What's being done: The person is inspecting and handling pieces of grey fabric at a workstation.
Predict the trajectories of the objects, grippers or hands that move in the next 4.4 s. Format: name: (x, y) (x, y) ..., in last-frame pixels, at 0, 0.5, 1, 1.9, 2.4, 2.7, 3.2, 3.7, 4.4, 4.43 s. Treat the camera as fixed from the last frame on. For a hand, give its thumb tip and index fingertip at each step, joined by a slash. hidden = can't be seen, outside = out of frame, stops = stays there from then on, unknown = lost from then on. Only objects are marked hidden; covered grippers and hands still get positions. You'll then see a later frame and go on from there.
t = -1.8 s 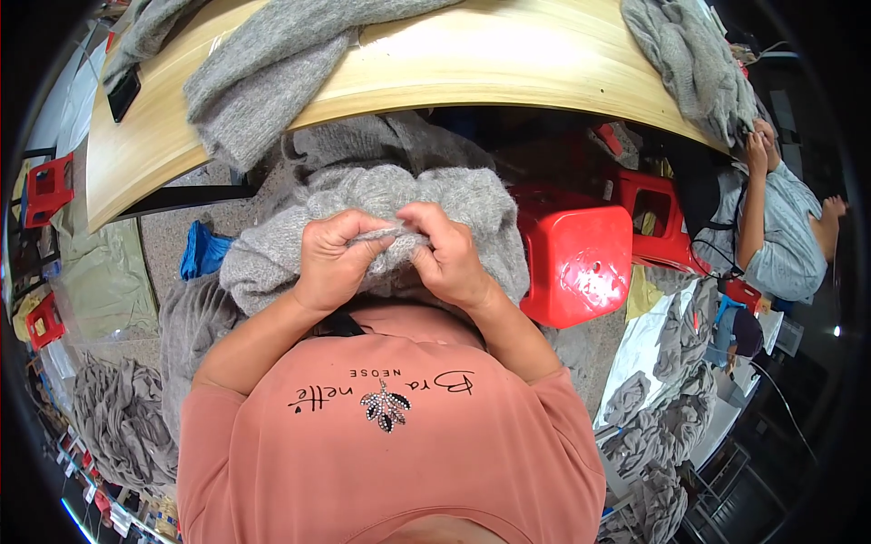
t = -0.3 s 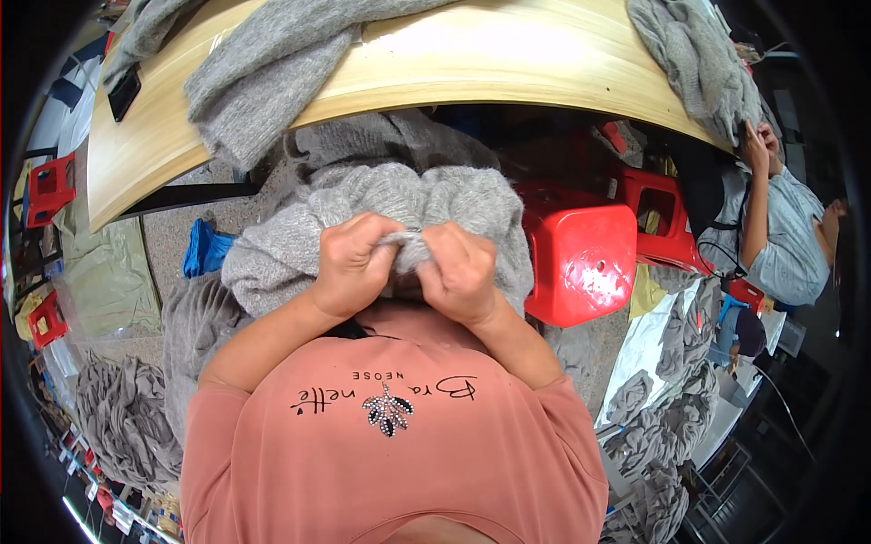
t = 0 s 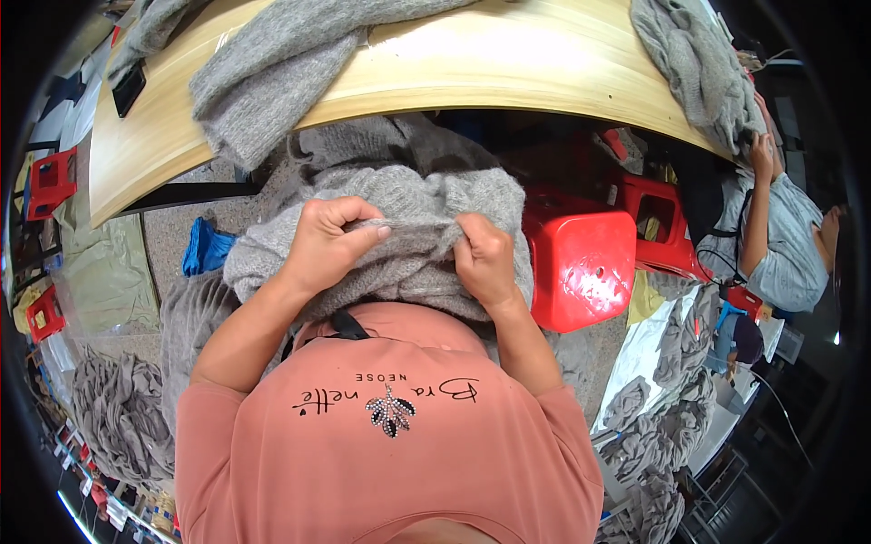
grey knit sweater: (395, 234) (404, 225) (409, 235) (401, 224) (392, 223) (394, 223) (394, 220) (390, 221) (370, 222) (369, 231)
left hand: (381, 231)/(378, 229) (387, 256)/(387, 254) (358, 207)/(357, 208) (414, 250)/(416, 254) (391, 256)/(395, 244) (387, 253)/(391, 246) (382, 250)/(387, 248) (382, 252)/(386, 247) (147, 200)/(133, 195) (111, 218)/(90, 219)
right hand: (467, 236)/(460, 222) (404, 257)/(404, 246) (472, 251)/(470, 232) (430, 276)/(424, 265) (429, 254)/(411, 242) (425, 256)/(410, 242) (423, 258)/(409, 248) (413, 247)/(404, 239) (513, 326)/(521, 301) (510, 327)/(517, 299)

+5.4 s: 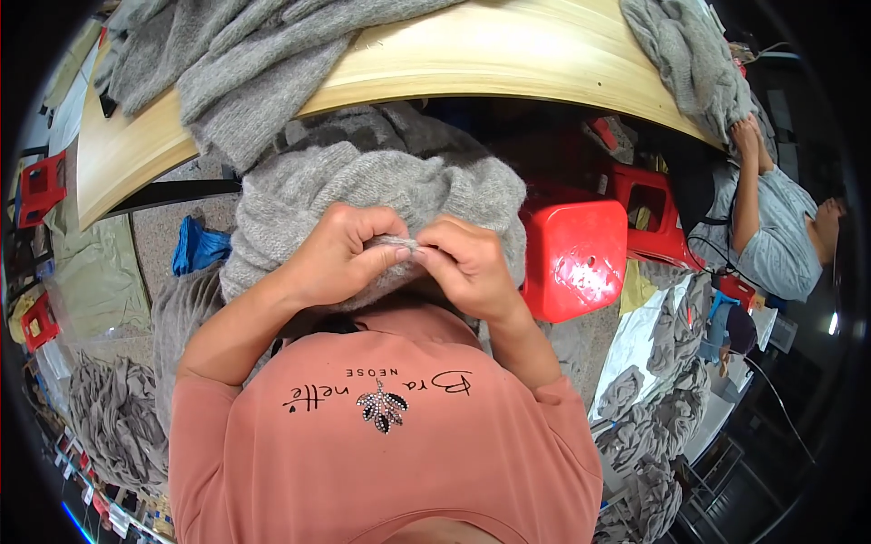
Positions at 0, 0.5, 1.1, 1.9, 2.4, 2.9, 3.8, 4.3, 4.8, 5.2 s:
grey knit sweater: (381, 204) (385, 222) (384, 224) (382, 204) (383, 207) (382, 207) (376, 217) (395, 237) (492, 134) (567, 299)
left hand: (404, 250)/(399, 246) (342, 201)/(341, 194) (354, 195)/(358, 188) (389, 245)/(393, 236) (370, 244)/(377, 236) (369, 237)/(373, 229) (370, 249)/(376, 245) (418, 205)/(413, 201) (771, 64)/(771, 64) (778, 331)/(799, 316)
right hand: (419, 263)/(422, 238) (462, 248)/(476, 221) (502, 266)/(496, 240) (412, 245)/(406, 239) (414, 247)/(394, 231) (415, 254)/(399, 234) (411, 245)/(408, 233) (446, 359)/(430, 347) (336, 354)/(302, 271) (568, 342)/(565, 332)

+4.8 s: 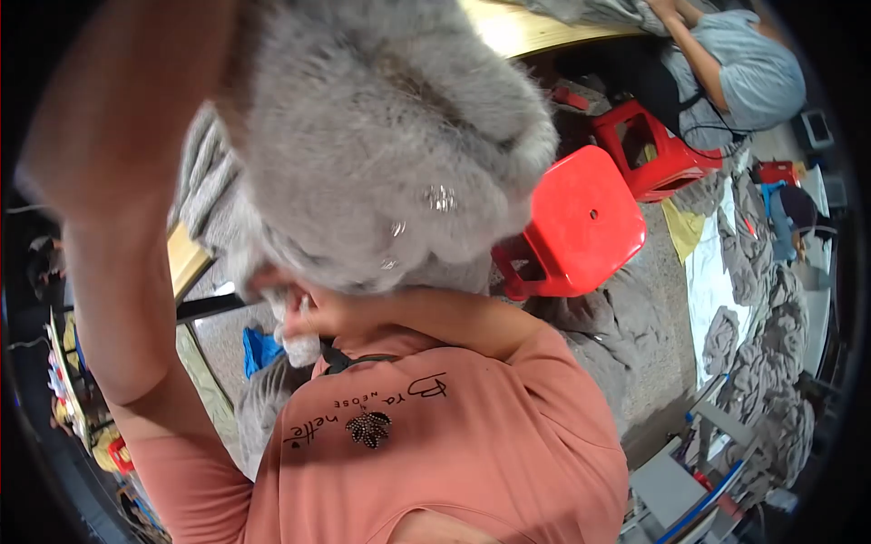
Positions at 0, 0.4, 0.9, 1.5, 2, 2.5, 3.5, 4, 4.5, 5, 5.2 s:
grey knit sweater: (388, 150) (551, 250) (595, 373) hidden hidden hidden hidden hidden hidden hidden hidden
grey knit sweater with dark patch: hidden (430, 353) (430, 353) (279, 259) (295, 246) (221, 239) (324, 300) (209, 197) (217, 195) (239, 208) (237, 210)
left hand: (193, 53)/(193, 53) (463, 20)/outside (372, 235)/(367, 223) (324, 336)/(320, 323) (306, 297)/(287, 282) (358, 269)/(360, 253) (88, 357)/(99, 373) (355, 248)/(356, 235) (342, 243)/(332, 232) (353, 266)/(353, 266) (353, 266)/(352, 268)
right hand: (275, 336)/(251, 291) (587, 295)/(583, 288) (486, 292)/(487, 292) (427, 272)/(420, 257) (517, 239)/(516, 224) (399, 253)/(384, 223) (530, 221)/(521, 199) (364, 270)/(354, 234) (357, 255)/(354, 260) stops

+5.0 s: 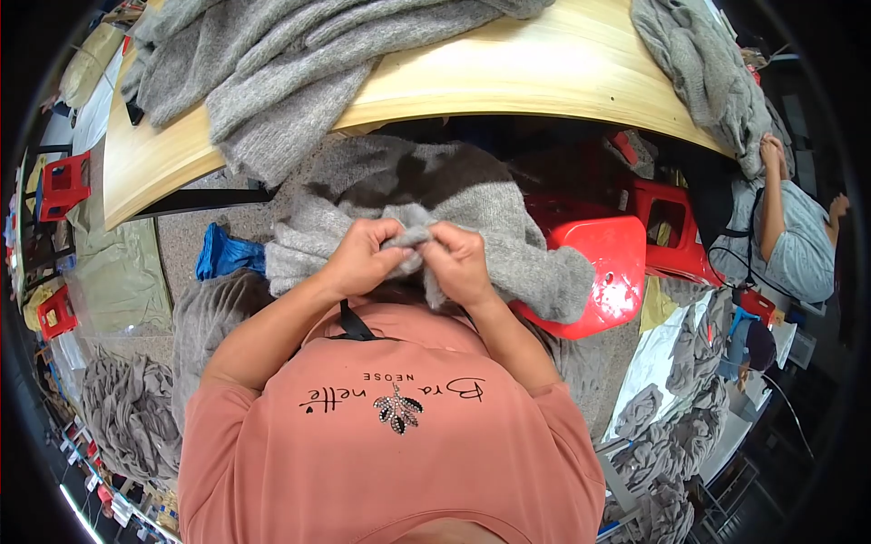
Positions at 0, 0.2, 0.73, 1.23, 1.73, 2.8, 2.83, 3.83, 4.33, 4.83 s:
left hand: (408, 251)/(408, 250) (408, 251)/(407, 252) (382, 205)/(387, 202) (350, 181)/(357, 171) (405, 215)/(402, 221) (407, 238)/(410, 237) (407, 237)/(410, 235) (387, 236)/(396, 224) (390, 234)/(391, 233) (396, 228)/(396, 235)
right hand: (420, 248)/(413, 248) (424, 246)/(418, 245) (443, 266)/(468, 234) (525, 252)/(529, 237) (406, 298)/(385, 291) (430, 245)/(419, 237) (429, 243)/(419, 235) (447, 224)/(443, 214) (415, 236)/(410, 226) (422, 232)/(418, 236)

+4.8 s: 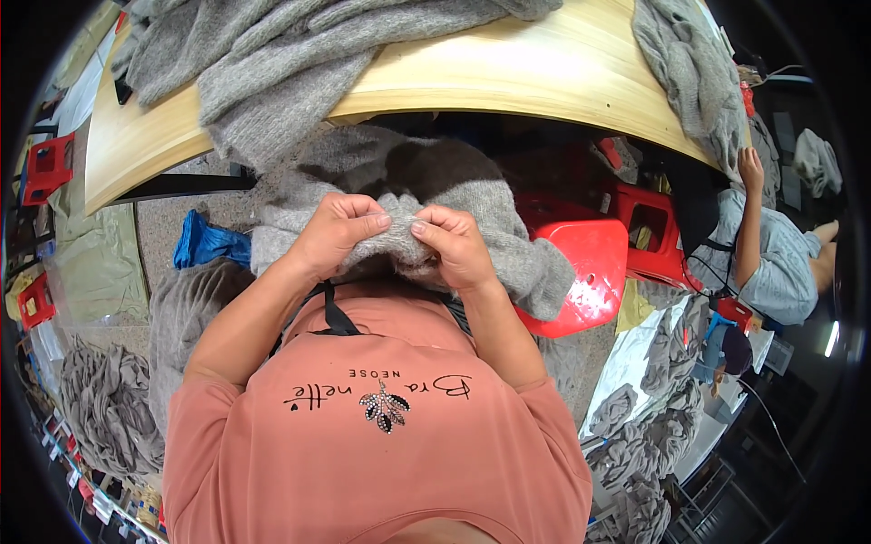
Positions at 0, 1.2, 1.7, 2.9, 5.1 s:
grey knit sweater with dark patch: (408, 211) (408, 215) (409, 209) (400, 230) (398, 222)
left hand: (387, 221)/(386, 228) (362, 244)/(359, 241) (369, 240)/(365, 237) (335, 313)/(342, 315) (389, 256)/(390, 249)
right hand: (413, 227)/(409, 230) (430, 222)/(429, 226) (391, 249)/(391, 249) (462, 253)/(475, 252) (403, 249)/(400, 249)

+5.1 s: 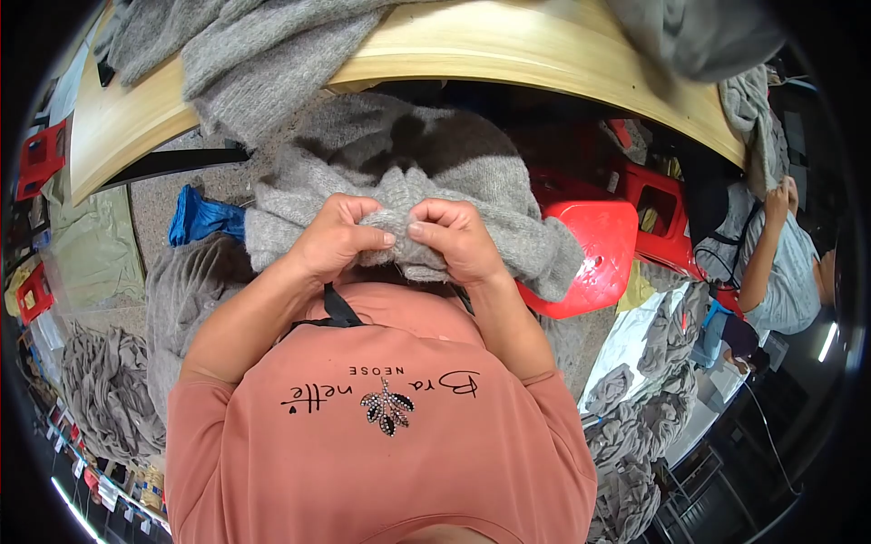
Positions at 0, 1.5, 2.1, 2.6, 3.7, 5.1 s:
grey knit sweater with dark patch: (406, 201) (426, 203) (410, 197) (409, 194) (415, 192) (408, 192)
left hand: (396, 239)/(397, 231) (340, 171)/(353, 160) (418, 229)/(422, 231) (393, 222)/(402, 215) (391, 227)/(402, 220) (380, 215)/(377, 213)
right hand: (411, 231)/(408, 230) (508, 251)/(509, 231) (437, 252)/(435, 240) (425, 239)/(422, 226) (438, 243)/(431, 224) (465, 228)/(457, 200)

